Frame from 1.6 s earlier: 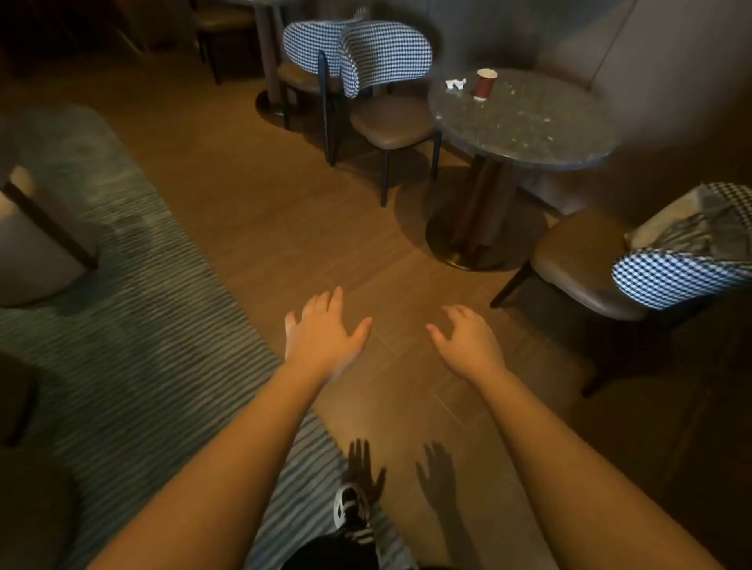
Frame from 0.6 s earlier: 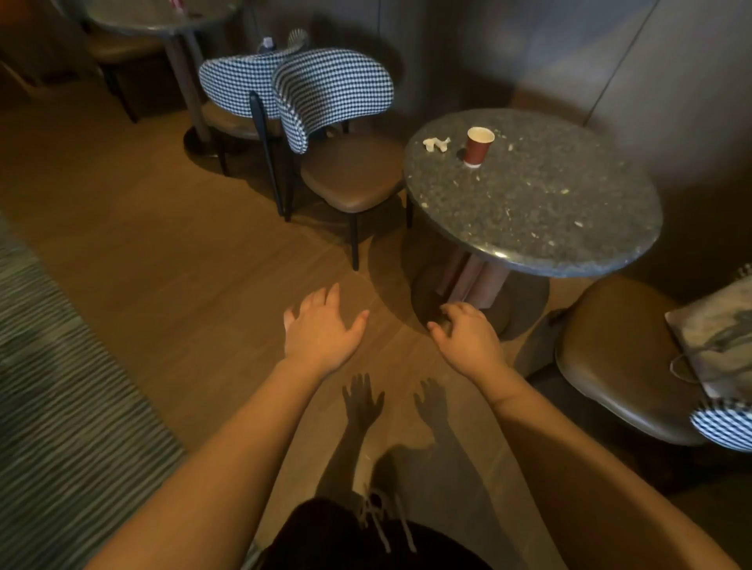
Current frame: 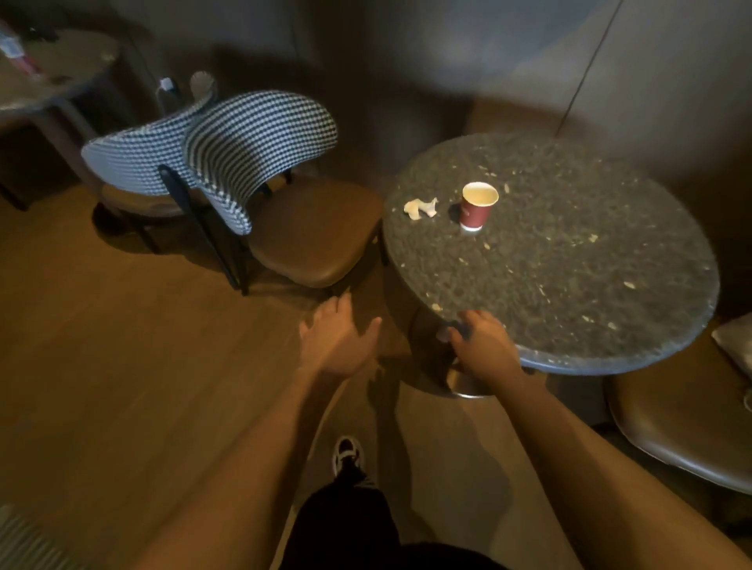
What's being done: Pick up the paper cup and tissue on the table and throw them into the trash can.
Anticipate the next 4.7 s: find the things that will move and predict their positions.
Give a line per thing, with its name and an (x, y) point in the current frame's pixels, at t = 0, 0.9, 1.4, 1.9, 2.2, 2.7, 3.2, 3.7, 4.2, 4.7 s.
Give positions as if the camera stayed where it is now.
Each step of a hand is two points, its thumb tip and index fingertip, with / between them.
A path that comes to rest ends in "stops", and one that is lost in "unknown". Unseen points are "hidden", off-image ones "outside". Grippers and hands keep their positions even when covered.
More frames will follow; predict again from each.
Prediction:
red paper cup: (476, 206) (476, 206) (473, 208) (552, 297) (643, 512) outside hidden hidden hidden hidden
crumpled white tissue: (419, 208) (419, 208) (430, 211) (519, 246) (628, 402) outside hidden hidden hidden hidden
left hand: (377, 314)/(347, 289) (417, 220)/(422, 189) (423, 211)/(423, 206) (510, 249)/(508, 245) (612, 397)/(614, 392) outside unknown
right hand: (450, 329)/(460, 317) (457, 210)/(500, 188) (461, 211)/(489, 185) (527, 284)/(583, 280) (614, 468)/(714, 533) unknown

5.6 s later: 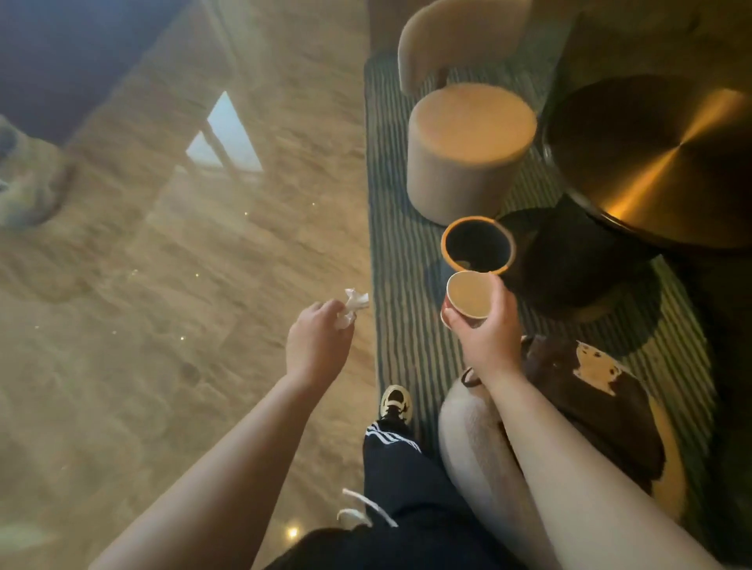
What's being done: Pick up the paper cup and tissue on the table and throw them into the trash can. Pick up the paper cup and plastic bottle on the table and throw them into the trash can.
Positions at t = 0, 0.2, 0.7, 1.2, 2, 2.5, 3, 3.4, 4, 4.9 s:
red paper cup: (470, 296) (491, 257) (517, 222) (504, 233) (480, 243) (480, 243) hidden hidden hidden hidden
crumpled white tissue: (351, 306) (389, 223) (457, 155) (482, 181) (489, 158) (495, 137) hidden hidden hidden hidden
left hand: (349, 314)/(342, 314) (387, 223)/(381, 222) (454, 154)/(452, 159) (477, 186)/(479, 182) (515, 141)/(521, 132) (538, 191)/(570, 193) (477, 345)/(526, 373) outside outside unknown
right hand: (445, 308)/(488, 271) (470, 242)/(514, 216) (497, 178)/(541, 168) (494, 183)/(524, 190) (535, 179)/(558, 195) (513, 240)/(531, 271) (391, 400)/(382, 447) outside outside unknown

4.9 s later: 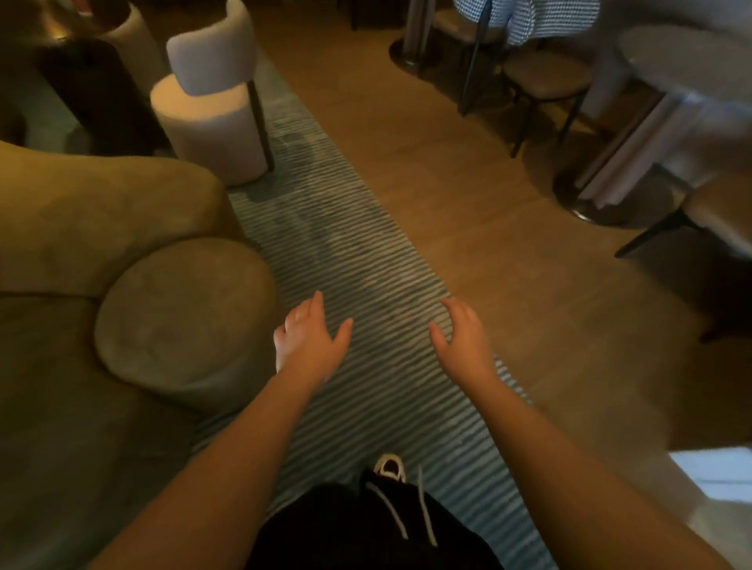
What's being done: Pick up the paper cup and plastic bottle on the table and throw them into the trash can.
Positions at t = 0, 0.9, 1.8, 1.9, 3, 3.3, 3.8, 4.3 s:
left hand: (347, 317)/(316, 289) (414, 55)/(395, 50) outside outside outside outside outside outside
right hand: (430, 324)/(443, 300) (455, 55)/(461, 54) outside outside outside outside outside outside

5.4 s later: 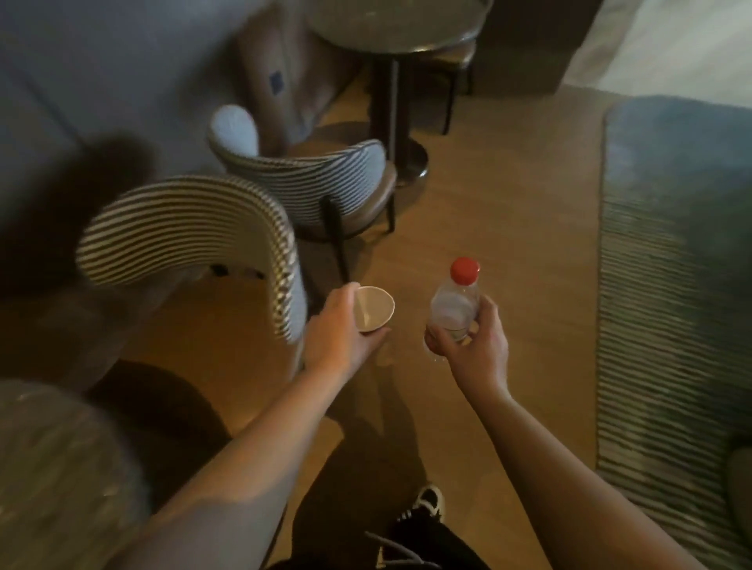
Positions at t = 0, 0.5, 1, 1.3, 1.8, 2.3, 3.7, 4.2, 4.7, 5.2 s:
red paper cup: (371, 309) (525, 218) (606, 108) (663, 82) (750, 17) outside outside outside outside outside
clear plastic bottle with red cap: (452, 309) (601, 245) (677, 131) (722, 108) outside outside outside outside outside outside
left hand: (392, 325)/(359, 282) (539, 232)/(523, 197) (614, 114)/(611, 89) (670, 87)/(669, 66) outside outside outside outside outside outside
right hand: (432, 326)/(474, 291) (583, 243)/(625, 233) (662, 122)/(701, 117) (710, 97)/(747, 95) outside outside outside outside outside outside

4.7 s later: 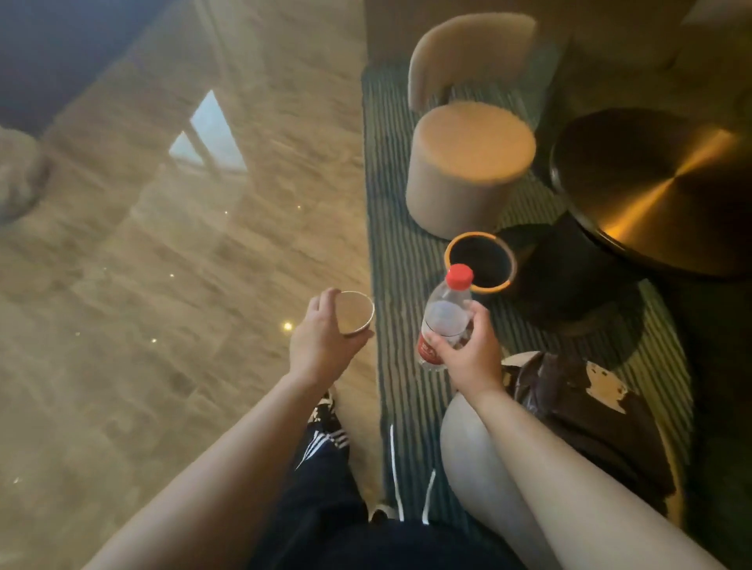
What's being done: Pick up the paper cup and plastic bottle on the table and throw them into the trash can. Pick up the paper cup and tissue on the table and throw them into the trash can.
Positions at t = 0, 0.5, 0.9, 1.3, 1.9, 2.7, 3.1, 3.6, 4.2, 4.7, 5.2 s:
red paper cup: (353, 314) (406, 169) (460, 161) (494, 186) (487, 212) hidden hidden hidden hidden hidden hidden
clear plastic bottle with red cap: (447, 317) (478, 205) (511, 211) (521, 222) (489, 258) (481, 251) (481, 251) hidden hidden hidden hidden
left hand: (372, 329)/(338, 291) (412, 179)/(406, 153) (461, 170)/(465, 149) (491, 192)/(501, 176) (473, 207)/(485, 198) (500, 143)/(522, 143) (475, 180)/(509, 192) (383, 373)/(424, 406) outside outside unknown
right hand: (427, 333)/(455, 303) (456, 182)/(488, 180) (495, 178)/(526, 186) (514, 188)/(536, 195) (488, 229)/(503, 243) (492, 174)/(514, 194) (438, 220)/(441, 248) (334, 394)/(322, 434) outside outside unknown

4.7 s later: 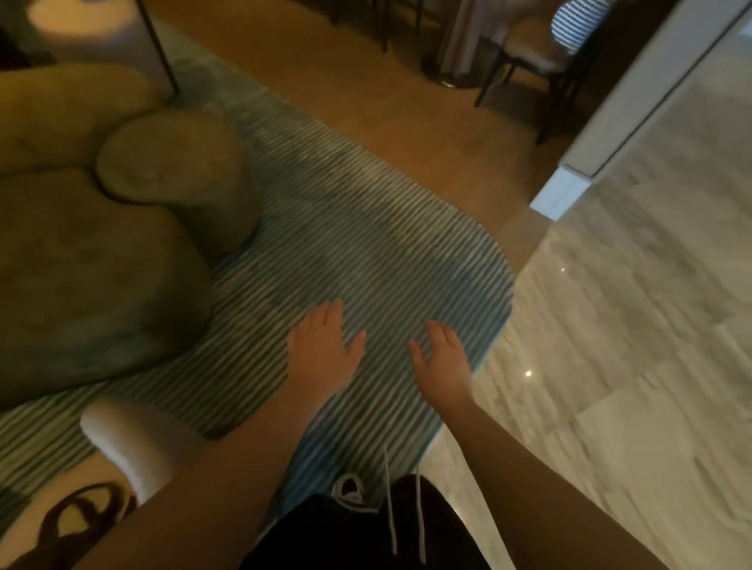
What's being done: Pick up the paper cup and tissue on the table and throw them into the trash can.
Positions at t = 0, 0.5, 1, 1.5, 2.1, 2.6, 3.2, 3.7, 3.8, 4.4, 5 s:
left hand: (360, 331)/(335, 302) (336, 144)/(313, 133) (298, 39)/(276, 33) outside outside outside outside outside outside outside outside
right hand: (413, 340)/(427, 318) (385, 153)/(391, 146) (338, 44)/(341, 43) outside outside outside outside outside outside outside outside

